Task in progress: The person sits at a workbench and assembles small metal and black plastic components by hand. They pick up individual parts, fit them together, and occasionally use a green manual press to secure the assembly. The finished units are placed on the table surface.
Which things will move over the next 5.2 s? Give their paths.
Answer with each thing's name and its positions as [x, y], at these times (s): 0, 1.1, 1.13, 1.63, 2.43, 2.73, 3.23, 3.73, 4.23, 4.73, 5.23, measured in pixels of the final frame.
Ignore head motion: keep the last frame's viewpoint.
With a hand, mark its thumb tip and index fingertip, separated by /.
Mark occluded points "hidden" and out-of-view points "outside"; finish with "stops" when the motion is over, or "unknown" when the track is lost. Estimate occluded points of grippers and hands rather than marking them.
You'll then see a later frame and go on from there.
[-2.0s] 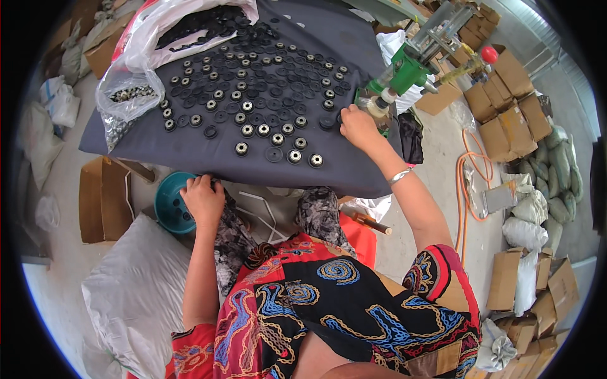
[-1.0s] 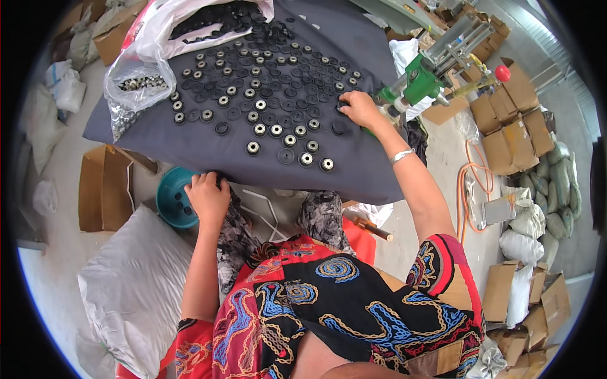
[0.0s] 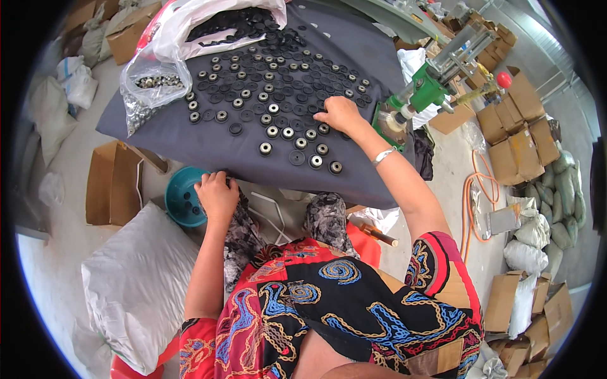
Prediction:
black plastic wheel cap: [321, 107] [327, 126] [325, 126] [327, 124] [322, 114] [324, 116] [328, 120] stops
black plastic wheel cap: hidden hidden hidden hidden hidden [305, 113] [355, 147] [339, 165] [345, 155] stops
right hand: [320, 117]/[329, 113] [327, 133]/[325, 120] [326, 132]/[323, 121] [328, 129]/[327, 118] [321, 120]/[321, 109] [307, 122]/[305, 113] [347, 151]/[351, 139] [338, 174]/[338, 157] [343, 163]/[346, 148] [306, 114]/[304, 109] [303, 111]/[299, 108]

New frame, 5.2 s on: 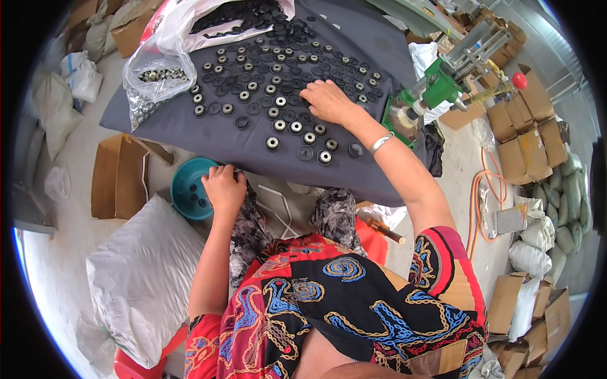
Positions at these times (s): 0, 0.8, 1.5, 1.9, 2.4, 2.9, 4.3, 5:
black plastic wheel cap: [306, 99] [377, 150] [334, 142] [336, 136] stops
black plastic wheel cap: [305, 153] [305, 153] [305, 153] [305, 153] [304, 151] [301, 153] [328, 155] [328, 153]
right hand: [313, 104]/[309, 100] [370, 153]/[376, 143] [336, 152]/[332, 138] [338, 144]/[335, 131] [305, 166]/[306, 157] [302, 165]/[302, 164] [330, 163]/[328, 146] [327, 161]/[327, 144]

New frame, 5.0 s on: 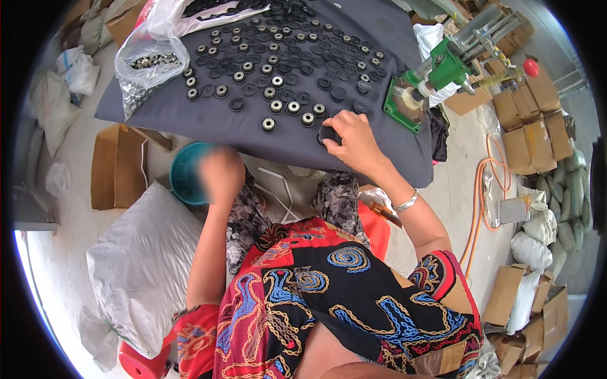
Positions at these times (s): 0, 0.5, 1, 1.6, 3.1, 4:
handful of metal bearings: hidden hidden hidden hidden [153, 52] [330, 124]
left hand: [234, 157]/[230, 155] [234, 158]/[229, 156] [235, 159]/[229, 156] [165, 58]/[166, 55] [150, 37]/[150, 39] [322, 103]/[342, 103]
right hand: [327, 143]/[327, 126] [327, 147]/[327, 131] [330, 138]/[330, 120] [363, 146]/[365, 137] [383, 146]/[384, 141] [343, 126]/[344, 118]

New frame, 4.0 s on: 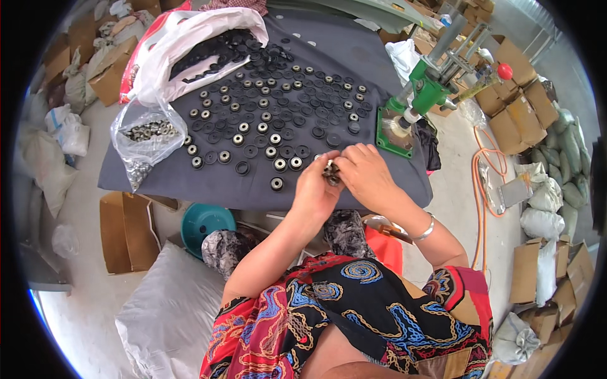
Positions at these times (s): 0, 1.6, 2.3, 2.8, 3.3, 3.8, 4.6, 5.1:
handful of metal bearings: [331, 172] [260, 153] [274, 155] [271, 160] [261, 158] [261, 156] [273, 160] [271, 162]
small metal bearing: hidden hidden [273, 146] [297, 110] [305, 120] [303, 122] [297, 120] [297, 120]
left hand: [320, 154]/[338, 150] [244, 141]/[256, 134] [255, 143]/[271, 134] [252, 143]/[270, 133] [242, 144]/[259, 133] [238, 143]/[257, 132] [247, 145]/[266, 134] [247, 143]/[267, 134]
right hand: [344, 173]/[343, 166] [324, 133]/[323, 130] [288, 149]/[283, 143] [302, 115]/[297, 107] [307, 122]/[304, 115] [304, 125]/[301, 118] [275, 157]/[267, 151] [324, 104]/[323, 98]

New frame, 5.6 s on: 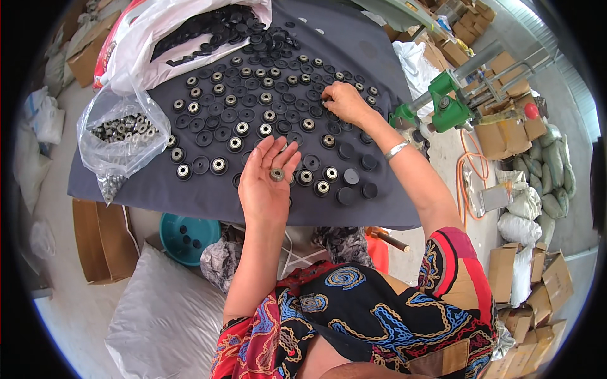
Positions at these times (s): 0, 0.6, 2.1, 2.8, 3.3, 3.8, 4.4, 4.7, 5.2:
small metal bearing: hidden hidden hidden hidden hidden hidden hidden [292, 80] [290, 95]
left hand: [254, 151]/[273, 140] [245, 148]/[271, 135] [251, 150]/[271, 139] [235, 146]/[252, 137] [268, 143]/[282, 140] [276, 161]/[282, 163] [267, 161]/[277, 158] [280, 159]/[290, 154] [287, 157]/[297, 153]
right hand: [326, 104]/[325, 97] [296, 167]/[287, 157] [338, 108]/[335, 102] [377, 154]/[377, 150] [198, 147]/[190, 140] [141, 131]/[141, 133] [147, 120]/[143, 113] [295, 82]/[292, 76] [292, 99]/[291, 92]

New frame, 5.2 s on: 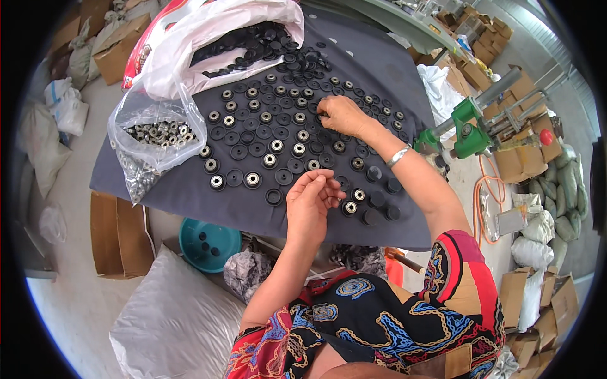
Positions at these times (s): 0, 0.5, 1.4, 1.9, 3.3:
left hand: [321, 176]/[330, 174] [321, 177]/[330, 174] [322, 176]/[332, 174] [328, 179]/[336, 175] [283, 166]/[302, 158]
right hand: [324, 120]/[322, 113] [321, 88]/[314, 88] [305, 72]/[294, 71] [173, 128]/[165, 131] [297, 172]/[296, 165]

